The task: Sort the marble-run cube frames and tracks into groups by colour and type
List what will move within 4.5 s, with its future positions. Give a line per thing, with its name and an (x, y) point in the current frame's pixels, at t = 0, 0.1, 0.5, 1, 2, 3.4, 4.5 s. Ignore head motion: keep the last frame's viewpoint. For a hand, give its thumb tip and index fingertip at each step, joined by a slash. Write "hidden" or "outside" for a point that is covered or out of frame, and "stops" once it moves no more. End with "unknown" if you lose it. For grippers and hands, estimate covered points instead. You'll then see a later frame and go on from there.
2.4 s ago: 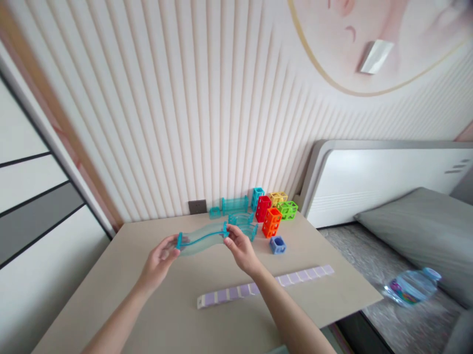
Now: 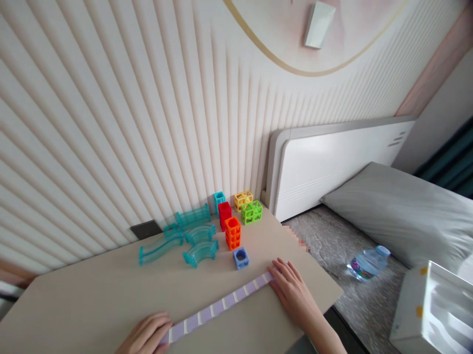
right hand: (272, 282)/(265, 269) (272, 280)/(265, 267) (247, 296)/(237, 280) (195, 323)/(183, 316) (147, 310)/(133, 309) (158, 289)/(149, 283) (156, 294)/(146, 295)

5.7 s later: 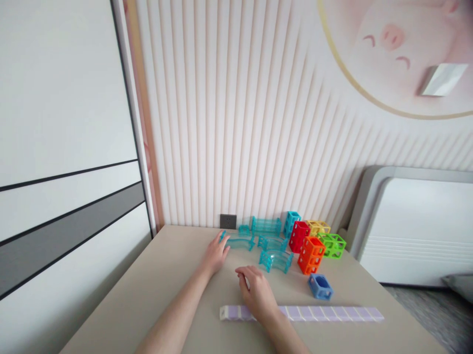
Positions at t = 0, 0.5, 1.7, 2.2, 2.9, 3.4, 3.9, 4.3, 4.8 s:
teal S-shaped track half: (239, 240) (225, 244) (236, 260) (226, 244) (194, 242) stops
teal S-shaped track half: (239, 245) (226, 252) (236, 271) (231, 271) (236, 261) (232, 267) stops
left hand: (227, 246)/(230, 238) (210, 252)/(210, 251) (219, 267)/(218, 268) (212, 257)/(212, 257) (185, 250)/(184, 251) (185, 253)/(184, 254) (188, 250)/(188, 248) (195, 252)/(197, 253) (197, 253)/(199, 255)
right hand: (242, 275)/(233, 273) (245, 267)/(242, 264) (250, 262)/(250, 270) (245, 264)/(247, 265) (241, 274)/(244, 262) (244, 283)/(242, 269) (281, 259)/(283, 245) (284, 265)/(288, 249) (282, 266)/(285, 251)

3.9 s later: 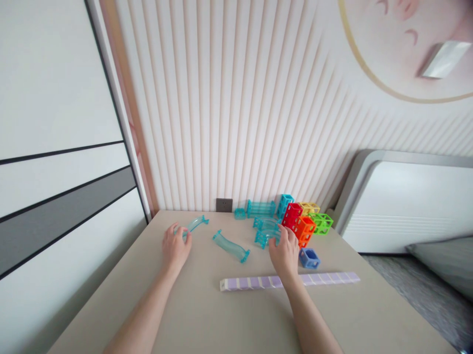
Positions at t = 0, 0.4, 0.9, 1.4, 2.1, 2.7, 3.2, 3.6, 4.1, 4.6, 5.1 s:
teal curved track half: (266, 240) (269, 239) (269, 240) (263, 238) (244, 233) (204, 233) (194, 247) (192, 254) (196, 254) stops
teal curved track half: (267, 234) (269, 234) (269, 234) (263, 233) (243, 227) (214, 223) (224, 226) (227, 231) stops
teal curved track half: (267, 226) (267, 226) (267, 226) (265, 228) (260, 233) (254, 239) stops
teal curved track half: (267, 222) (267, 222) (267, 222) (267, 222) (267, 222) (267, 222) (267, 222) (267, 222) (261, 223) (261, 225) (252, 223)
left hand: (187, 232)/(186, 231) (194, 234)/(195, 235) (195, 235)/(197, 237) (196, 236)/(198, 238) (214, 245)/(215, 228) (195, 231)/(197, 227) (186, 233)/(189, 237) (181, 244)/(186, 246) (184, 254)/(193, 251) (187, 254)/(193, 251) (189, 254)/(195, 252)
right hand: (276, 237)/(278, 225) (278, 242)/(282, 228) (276, 243)/(279, 230) (269, 243)/(273, 230) (250, 234)/(253, 224) (221, 225)/(223, 221) (233, 228)/(234, 223) (246, 215)/(246, 211) (263, 225)/(264, 219) (264, 230)/(266, 224) (256, 226)/(258, 220)

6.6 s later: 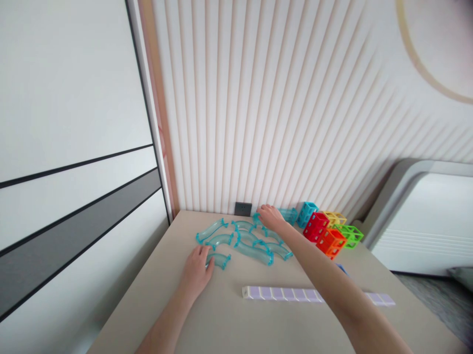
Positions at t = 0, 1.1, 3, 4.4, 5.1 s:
small teal track cap: (257, 217) (220, 221) stops
teal straight track half: (288, 214) (288, 214) (274, 220) (235, 225) (276, 228)
teal straight track half: (288, 219) (288, 219) (274, 225) (234, 230) (239, 236)
left hand: (210, 256)/(212, 251) (211, 257)/(214, 255) (211, 257)/(214, 255) (210, 258)/(213, 255) (235, 252)/(233, 234)
right hand: (258, 216)/(257, 216) (248, 207)/(250, 209) (274, 226)/(274, 220) (240, 234)/(238, 226) (246, 243)/(238, 231)

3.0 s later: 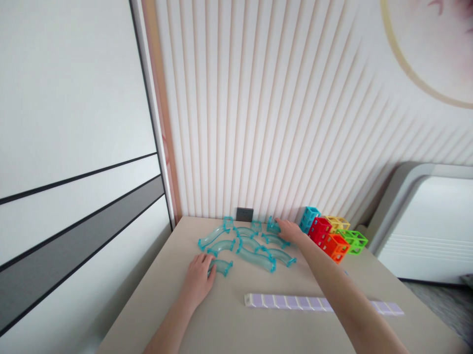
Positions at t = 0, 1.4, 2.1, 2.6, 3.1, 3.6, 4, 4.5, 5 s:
teal straight track half: (276, 225) (236, 231) (278, 233) (278, 233) (278, 224) (278, 233) stops
teal straight track half: (276, 230) (236, 236) (240, 242) (245, 239) (246, 241) (246, 241) hidden hidden hidden
left hand: (213, 264)/(216, 261) (212, 264)/(215, 261) (237, 258)/(234, 240) (233, 243)/(237, 232) (228, 244)/(231, 238) (230, 246)/(232, 240) (232, 242)/(235, 238) (215, 245)/(218, 240) (228, 262)/(231, 252)
right hand: (276, 232)/(276, 225) (241, 239)/(240, 231) (248, 248)/(240, 236) (255, 241)/(247, 233) (266, 219)/(267, 203) (259, 231)/(260, 224) (242, 249)/(239, 237) (242, 250)/(235, 235) (315, 320)/(304, 301)

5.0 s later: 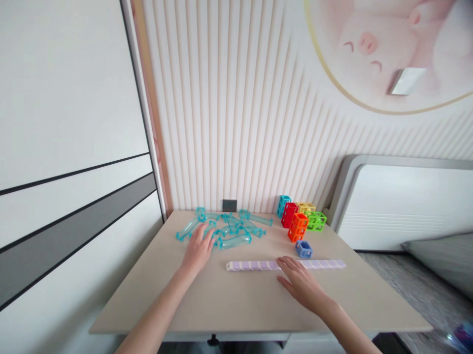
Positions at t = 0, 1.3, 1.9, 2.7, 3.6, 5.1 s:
purple and white snake puzzle strip: (285, 265) (239, 204) (242, 203) (271, 198) (242, 200) (240, 197)
left hand: (212, 239)/(215, 232) (200, 189)/(208, 197) (230, 196)/(226, 193) (234, 213)/(228, 210) (227, 193)/(228, 185) (224, 202)/(229, 196)
right hand: (280, 275)/(273, 264) (235, 198)/(240, 213) (239, 202)/(240, 216) (241, 208)/(239, 207) (243, 194)/(245, 217) (241, 200)/(238, 194)

